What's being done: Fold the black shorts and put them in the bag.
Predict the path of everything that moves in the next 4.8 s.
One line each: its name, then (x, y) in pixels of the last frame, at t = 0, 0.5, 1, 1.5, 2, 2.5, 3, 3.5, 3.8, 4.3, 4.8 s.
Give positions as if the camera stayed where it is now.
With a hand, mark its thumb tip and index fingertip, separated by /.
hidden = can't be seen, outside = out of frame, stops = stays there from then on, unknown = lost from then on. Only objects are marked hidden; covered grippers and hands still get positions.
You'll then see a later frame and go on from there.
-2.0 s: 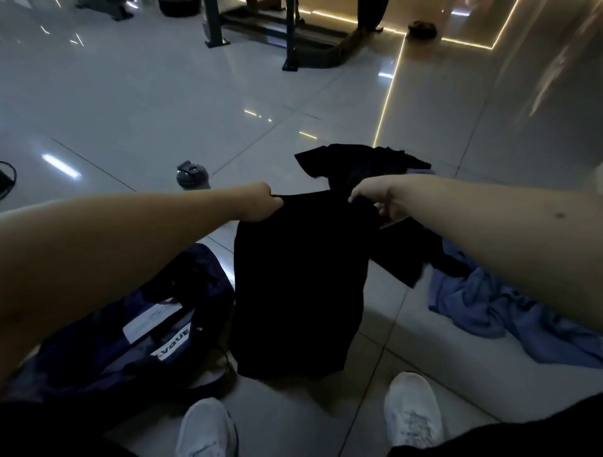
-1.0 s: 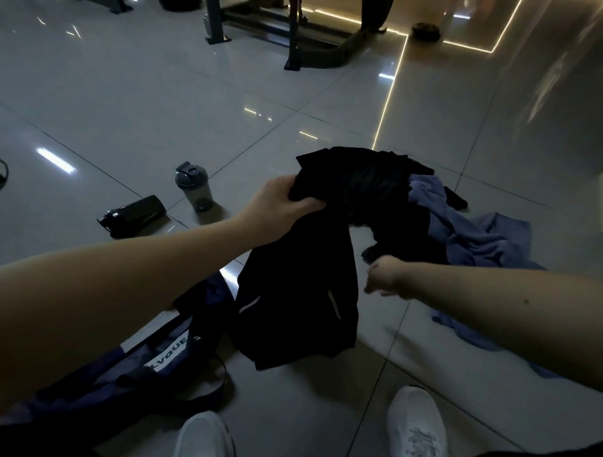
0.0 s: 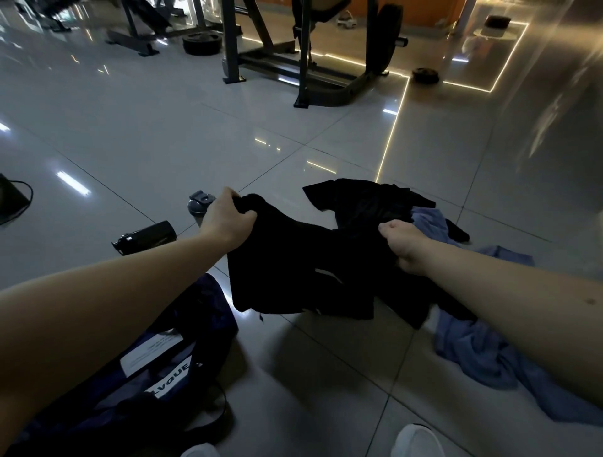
black shorts: (301, 264) (319, 252) (330, 283) (322, 290) (299, 301) (297, 314) (301, 311) (318, 298) (320, 303) (328, 293) (328, 282)
left hand: (250, 210)/(240, 201) (254, 245)/(253, 236) (308, 277)/(311, 266) (303, 234)/(293, 239) (310, 226)/(302, 231) (311, 233)/(298, 237) (313, 257)/(311, 255) (268, 300)/(262, 300) (264, 308)/(259, 314) (307, 224)/(297, 241) (319, 210)/(312, 211)
right hand: (380, 224)/(373, 232) (368, 182)/(357, 190) (353, 189)/(351, 195) (361, 214)/(358, 223) (330, 232)/(333, 220) (300, 263)/(304, 258) (328, 242)/(320, 243) (363, 229)/(352, 229) (370, 232)/(363, 226) (392, 241)/(388, 244) (364, 249)/(374, 231)

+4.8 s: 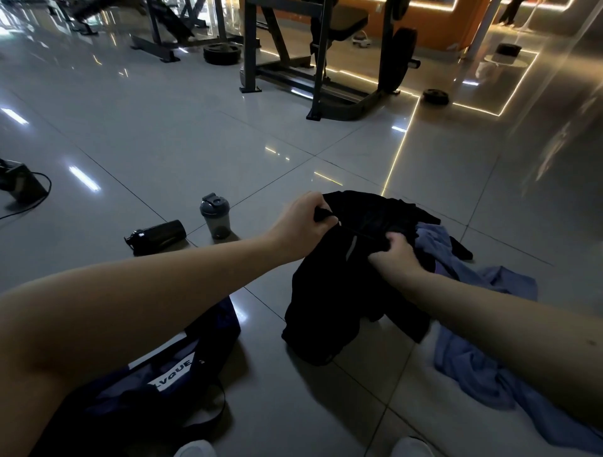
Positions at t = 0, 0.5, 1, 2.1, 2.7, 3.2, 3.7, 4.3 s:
black shorts: (334, 287) (332, 283) (328, 271) (315, 309) (329, 287) (316, 296) (307, 299) (273, 261)
left hand: (330, 218)/(324, 218) (324, 225)/(306, 217) (319, 319)/(309, 284) (319, 230)/(320, 241) (290, 272)/(288, 268) (279, 252)/(288, 236) (260, 229)/(267, 221) (290, 190)/(300, 185)
right hand: (371, 258)/(381, 242) (349, 231)/(341, 239) (360, 212)/(358, 213) (320, 249)/(324, 228) (351, 205)/(352, 216) (384, 229)/(382, 233) (384, 247)/(379, 250) (312, 231)/(319, 219)

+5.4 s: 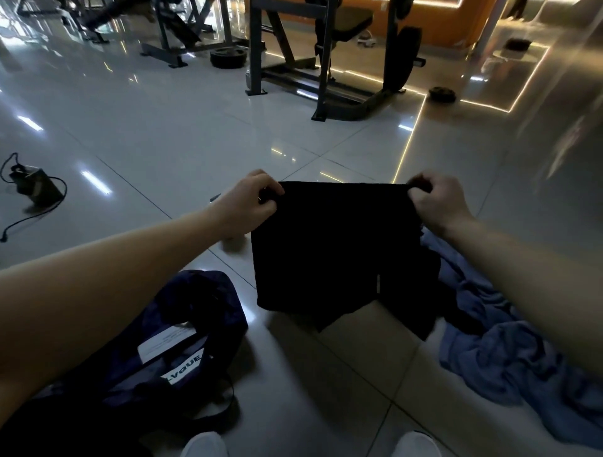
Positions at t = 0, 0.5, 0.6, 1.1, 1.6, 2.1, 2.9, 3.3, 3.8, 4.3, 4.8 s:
black shorts: (330, 247) (324, 258) (325, 261) (325, 253) (323, 256) (322, 255) (322, 256) (312, 241) (315, 263) (313, 266) (315, 293)
left hand: (268, 201)/(280, 194) (285, 199)/(275, 197) (275, 191)/(269, 192) (269, 181)/(259, 184) (292, 199)/(269, 209) (295, 182)/(277, 193) (282, 195)/(261, 200) (276, 187)/(266, 190) (288, 197)/(278, 197) (289, 201)/(286, 197) (273, 245)/(271, 237)
right hand: (412, 192)/(402, 190) (392, 203)/(386, 195) (399, 214)/(388, 204) (400, 210)/(395, 203) (391, 214)/(389, 200) (405, 205)/(392, 199) (375, 231)/(376, 217) (368, 205)/(363, 202) (343, 234)/(352, 220) (340, 233)/(342, 211) (348, 265)/(343, 237)

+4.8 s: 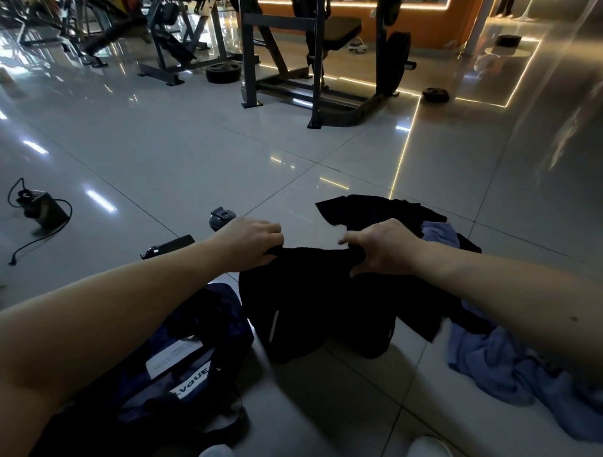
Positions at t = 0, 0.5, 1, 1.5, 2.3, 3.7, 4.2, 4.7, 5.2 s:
black shorts: (316, 300) (316, 303) (326, 282) (311, 251) (330, 269) (344, 305) (342, 297) (329, 306) (339, 306)
left hand: (272, 255)/(270, 247) (296, 256)/(293, 253) (321, 202)/(311, 219) (300, 219)/(313, 195) (285, 202)/(275, 183) (326, 298)/(325, 299) (317, 267)/(325, 243) (309, 253)/(299, 235) (301, 266)/(306, 253)
right hand: (347, 271)/(341, 243) (348, 241)/(358, 250) (339, 206)/(343, 218) (352, 216)/(337, 213) (338, 224)/(338, 215) (366, 245)/(376, 208) (374, 240)/(377, 249) (361, 274)/(364, 283) (368, 289)/(355, 263)

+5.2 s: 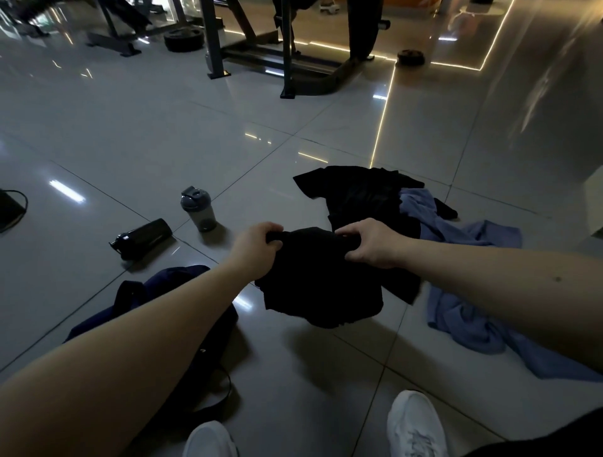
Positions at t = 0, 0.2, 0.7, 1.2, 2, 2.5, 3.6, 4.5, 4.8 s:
black shorts: (318, 278) (320, 267) (314, 280) (302, 291) (311, 272) (226, 284) (163, 333) (117, 364) (111, 339)
navy duffel bag: (155, 325) (155, 325) (155, 325) (155, 325) (155, 325) (155, 325) (149, 359) (137, 355) (141, 351)
left hand: (277, 240)/(282, 228) (283, 237)/(287, 236) (282, 249)/(274, 248) (270, 245)/(265, 239) (301, 243)/(279, 230) (190, 243)/(186, 237) (122, 374)/(123, 349) (49, 332)/(49, 338) (67, 345)/(77, 350)
right hand: (346, 259)/(333, 233) (345, 247)/(335, 234) (339, 248)/(338, 245) (337, 276)/(333, 261) (298, 234)/(305, 218) (189, 275)/(180, 222) (166, 332)/(150, 302) (132, 366)/(95, 350) (111, 327)/(90, 308)

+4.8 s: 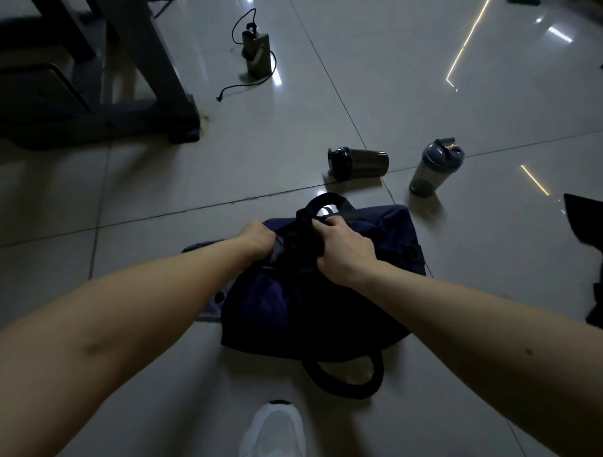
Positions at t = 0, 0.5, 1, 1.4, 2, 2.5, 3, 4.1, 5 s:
black shorts: (311, 264) (306, 268) (307, 273) (305, 271) (297, 264) (296, 262) (310, 269) (300, 276) (287, 265)
navy duffel bag: (313, 283) (306, 279) (305, 283) (305, 283) (307, 282) (303, 290) (303, 291) (302, 291) (284, 291)
left hand: (269, 233)/(272, 242) (275, 288)/(277, 268) (287, 312)/(280, 283) (281, 321)/(278, 307) (284, 316)/(286, 321) (290, 317)/(282, 312) (292, 325)/(295, 304) (271, 284)/(274, 273) (253, 245)/(247, 246)
right hand: (318, 253)/(309, 218) (309, 244)/(311, 214) (311, 244)/(312, 208) (316, 242)/(313, 206) (302, 263)/(312, 222) (289, 263)/(315, 237) (324, 280)/(324, 243) (299, 318)/(281, 270) (278, 324)/(252, 282)

